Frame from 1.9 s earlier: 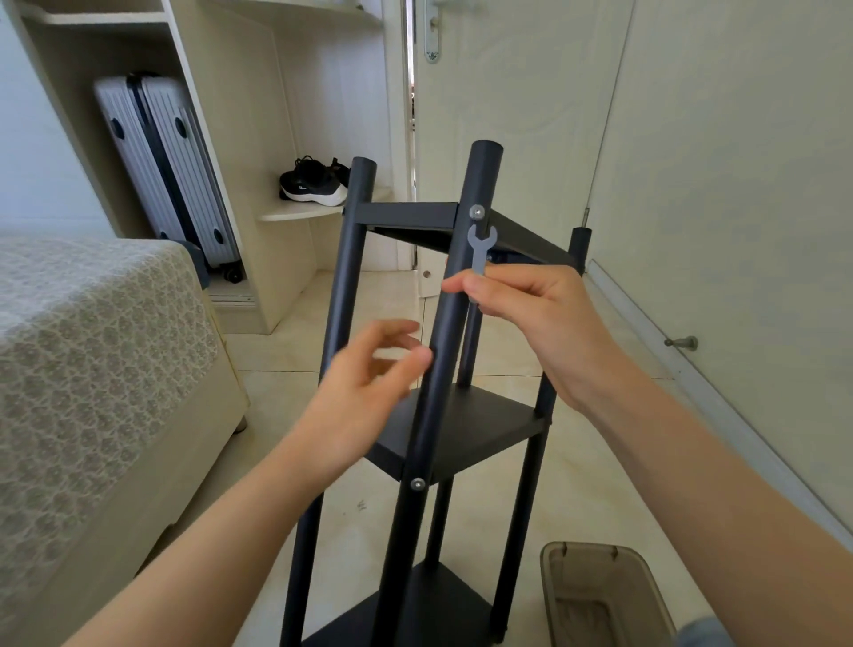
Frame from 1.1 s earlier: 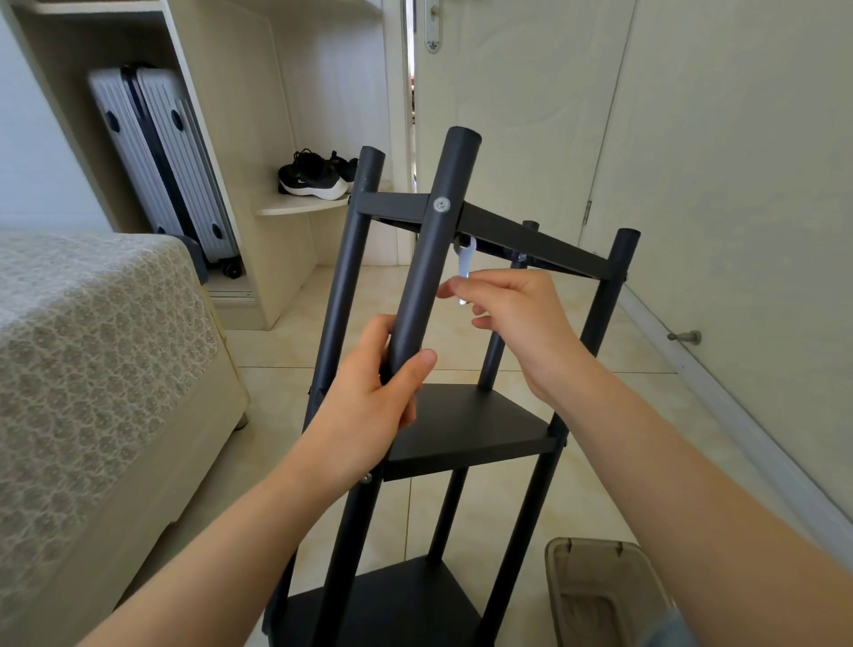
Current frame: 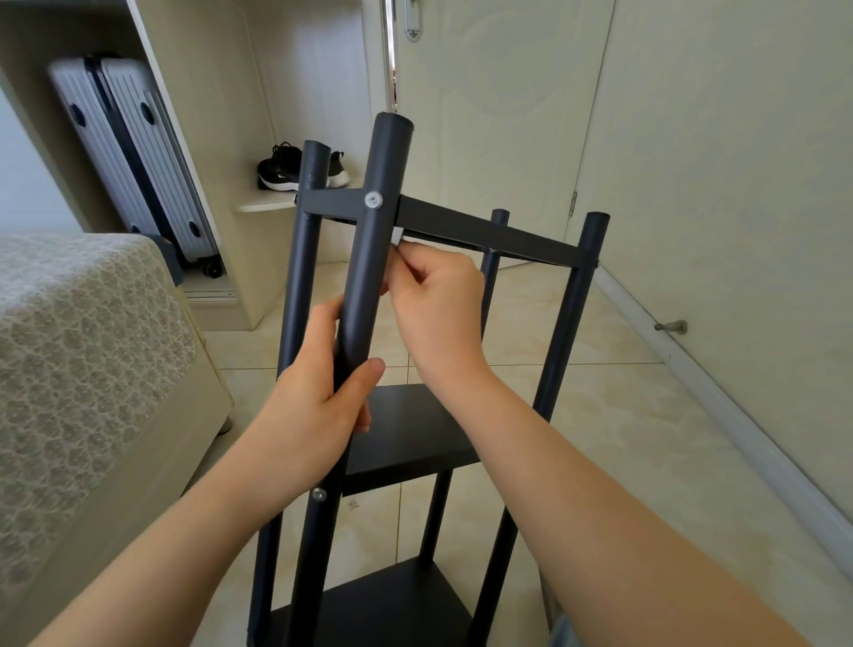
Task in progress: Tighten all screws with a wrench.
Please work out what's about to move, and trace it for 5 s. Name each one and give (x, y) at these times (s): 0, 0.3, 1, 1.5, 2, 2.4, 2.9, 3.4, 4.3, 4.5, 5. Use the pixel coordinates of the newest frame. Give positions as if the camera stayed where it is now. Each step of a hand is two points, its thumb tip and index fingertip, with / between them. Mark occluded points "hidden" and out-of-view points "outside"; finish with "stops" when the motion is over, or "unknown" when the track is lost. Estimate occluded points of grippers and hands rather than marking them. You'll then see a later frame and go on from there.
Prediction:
black three-tier shelf rack: (413, 427) (404, 429) (420, 430) (416, 430) (401, 430) (412, 428) (420, 432) (415, 433) (422, 427) (433, 429) (427, 425)
small silver wrench: (397, 239) (388, 234) (403, 249) (398, 241) (386, 235) (396, 252) (416, 245) (408, 238) (445, 245) (424, 251) (437, 245)
left hand: (376, 356)/(370, 299) (370, 357)/(361, 305) (376, 361)/(364, 309) (381, 359)/(374, 309) (375, 359)/(365, 303) (378, 359)/(368, 304) (387, 361)/(373, 307) (393, 362)/(380, 306) (398, 351)/(377, 295) (418, 355)/(400, 311) (381, 444)/(346, 392)
right hand: (388, 246)/(374, 285) (382, 238)/(368, 273) (391, 262)/(397, 308) (387, 248)/(385, 296) (376, 246)/(364, 279) (387, 264)/(385, 305) (403, 252)/(391, 292) (399, 241)/(400, 284) (429, 267)/(411, 286) (409, 277)/(384, 291) (418, 271)/(395, 278)

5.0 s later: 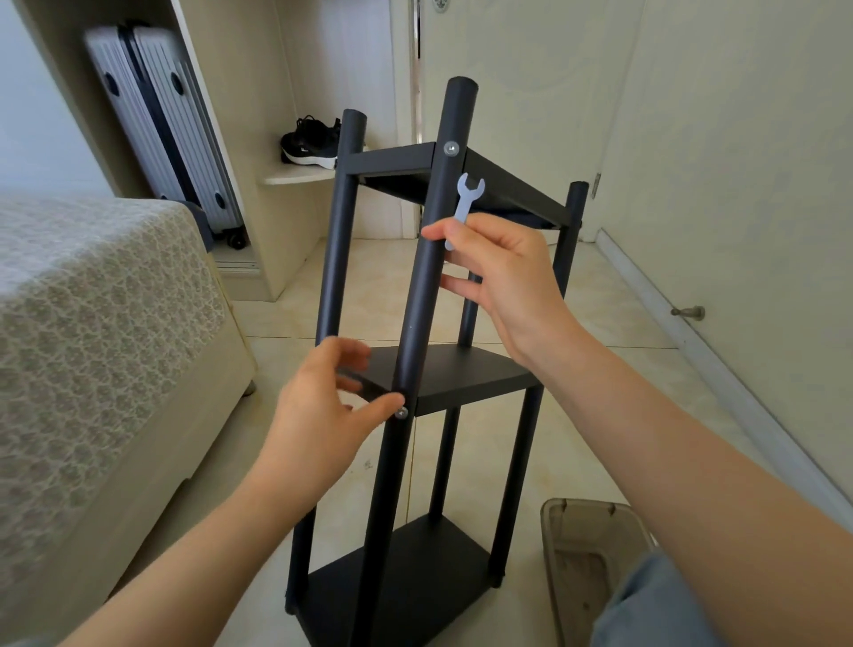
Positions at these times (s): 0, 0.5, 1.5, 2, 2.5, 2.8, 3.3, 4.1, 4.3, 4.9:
black three-tier shelf rack: (446, 374) (438, 374) (405, 365) (403, 364) (402, 366) (398, 365) (394, 364) stops
small silver wrench: (462, 208) (460, 214) (406, 429) (381, 406) (373, 399) (369, 396) (362, 385) (364, 389) (361, 385) (356, 386)
left hand: (402, 392)/(372, 344) (421, 486)/(410, 435) (376, 462)/(358, 403) (371, 458)/(355, 412) (365, 463)/(350, 411) (364, 465)/(350, 414) (362, 459)/(345, 407) (355, 457)/(340, 409) stops
right hand: (443, 232)/(422, 238) (441, 236)/(421, 235) (400, 437)/(384, 448) (378, 417)/(364, 435) (367, 407)/(361, 435) (365, 399)/(355, 411) (362, 390)/(354, 402) (362, 396)/(356, 424) (357, 390)/(350, 417) (357, 392)/(350, 417)

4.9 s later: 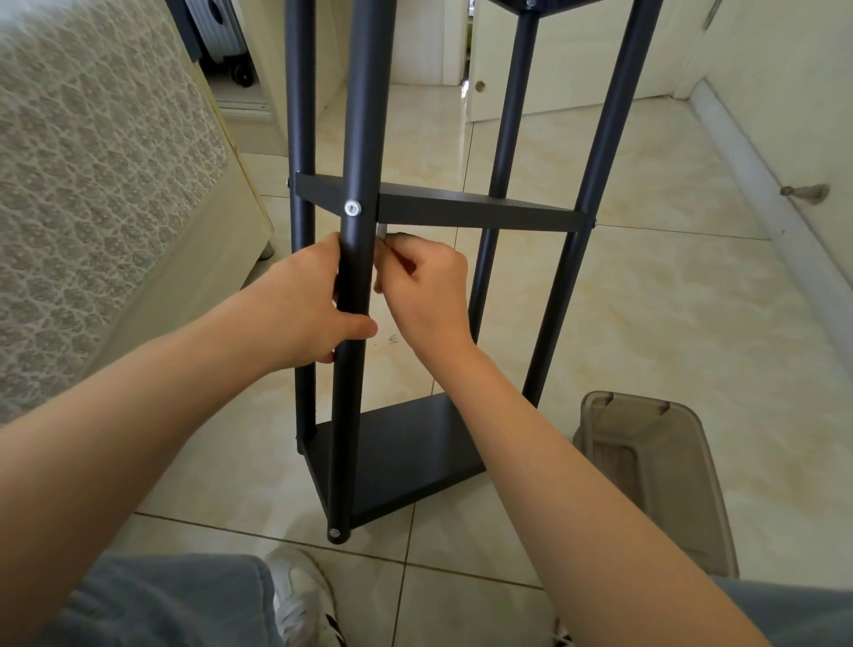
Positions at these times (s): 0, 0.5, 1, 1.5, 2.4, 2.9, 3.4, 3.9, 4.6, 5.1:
black three-tier shelf rack: (429, 205) (429, 206) (431, 205) (433, 206) (462, 219) (457, 221) (418, 200) (390, 218) (423, 207) (454, 243)
small silver wrench: (381, 233) (392, 244) (388, 233) (459, 255) (579, 292) (629, 205) (576, 145) (526, 78) (447, 76) (409, 100)
left hand: (378, 322)/(361, 263) (381, 324)/(364, 264) (379, 321)/(366, 259) (375, 323)/(362, 258) (397, 344)/(392, 270) (369, 332)/(358, 286) (283, 288)/(264, 248) (243, 294)/(229, 254) (518, 341)/(488, 274) (486, 351)/(481, 294)
right hand: (382, 242)/(373, 273) (387, 256)/(380, 288) (385, 243)/(376, 270) (378, 232)/(373, 242) (566, 321)/(573, 328) (604, 224)/(597, 230) (547, 171)/(538, 177) (508, 113)/(502, 158) (428, 128)/(406, 127) (389, 138)/(368, 141)

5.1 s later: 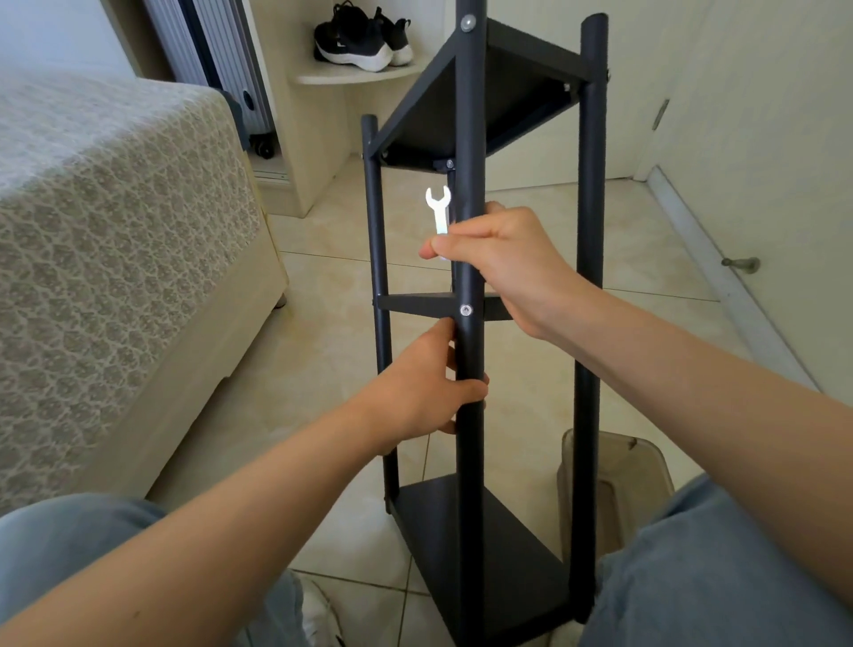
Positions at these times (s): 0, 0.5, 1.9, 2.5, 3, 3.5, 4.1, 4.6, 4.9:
black three-tier shelf rack: (467, 307) (487, 312) (496, 313) stops
small silver wrench: (441, 220) (484, 223) (481, 338) (470, 328) (461, 319) (474, 339) (466, 328) (458, 317) (460, 320)
left hand: (487, 383)/(483, 341) (477, 384)/(474, 342) (453, 387)/(448, 338) (451, 385)/(452, 338) (451, 382)/(454, 337) (456, 384)/(454, 341) (448, 382)/(450, 340) stops
right hand: (426, 240)/(415, 243) (469, 246)/(453, 254) (476, 350)/(462, 366) (464, 332)/(453, 348) (458, 321)/(448, 335) (470, 350)/(460, 373) (462, 335)/(452, 359) (455, 323)/(444, 337) (458, 325)/(448, 333)

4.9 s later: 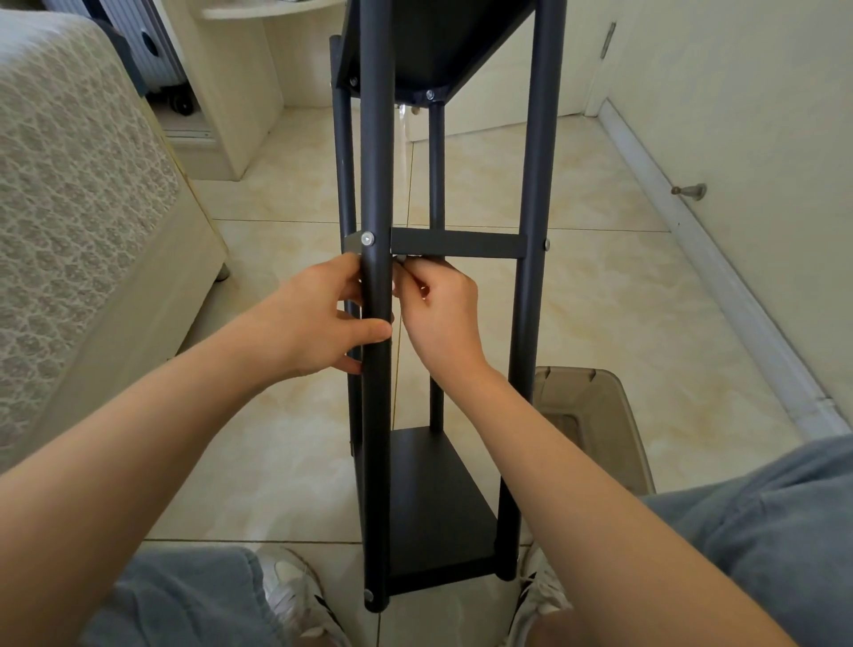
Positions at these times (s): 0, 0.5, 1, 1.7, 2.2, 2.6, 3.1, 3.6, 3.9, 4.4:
black three-tier shelf rack: (437, 243) (440, 247) (434, 243) (430, 240) (431, 239) (430, 240) (435, 248) (436, 248) (434, 249) (412, 241)
small silver wrench: (399, 260) (422, 278) (410, 268) (392, 261) (392, 258) (414, 299) (529, 230) (526, 146) (509, 132) (482, 112)
left hand: (389, 325)/(389, 278) (392, 329)/(390, 282) (390, 326)/(387, 283) (384, 324)/(382, 279) (386, 324)/(385, 279) (386, 325)/(382, 282) (386, 334)/(380, 279) (389, 335)/(384, 281) (370, 334)/(370, 280) (340, 332)/(346, 278)
right hand: (397, 266)/(387, 277) (414, 292)/(402, 310) (407, 273)/(400, 302) (390, 267)/(381, 289) (387, 262)/(381, 285) (409, 314)/(404, 327) (514, 257)/(511, 271) (505, 167)/(490, 182) (490, 155)/(474, 165) (462, 145)/(447, 151)

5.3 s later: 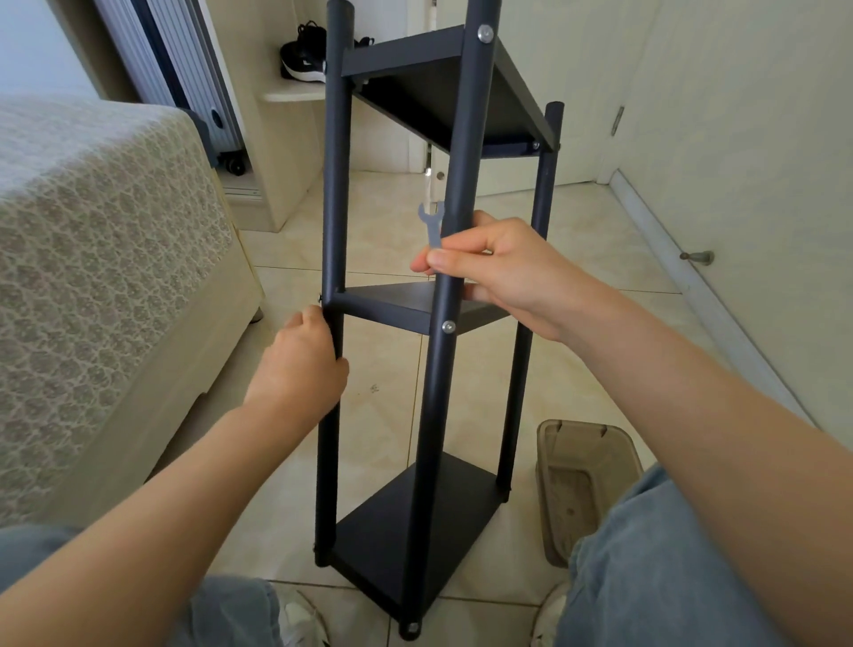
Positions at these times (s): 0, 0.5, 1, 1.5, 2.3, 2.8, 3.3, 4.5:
small silver wrench: (433, 233) (418, 227) (440, 237) (467, 332) (398, 335) (393, 324) (383, 318) (392, 325)
left hand: (333, 355)/(319, 319) (455, 391)/(438, 347) (428, 391)/(415, 346) (414, 390)/(401, 343) (386, 378)/(369, 335) stops
right hand: (423, 258)/(407, 263) (406, 255)/(398, 261) (429, 260)/(412, 264) (458, 346)/(446, 351) (394, 343)/(379, 358) (388, 327)/(380, 345) (377, 321)/(366, 330) (386, 328)/(377, 349)

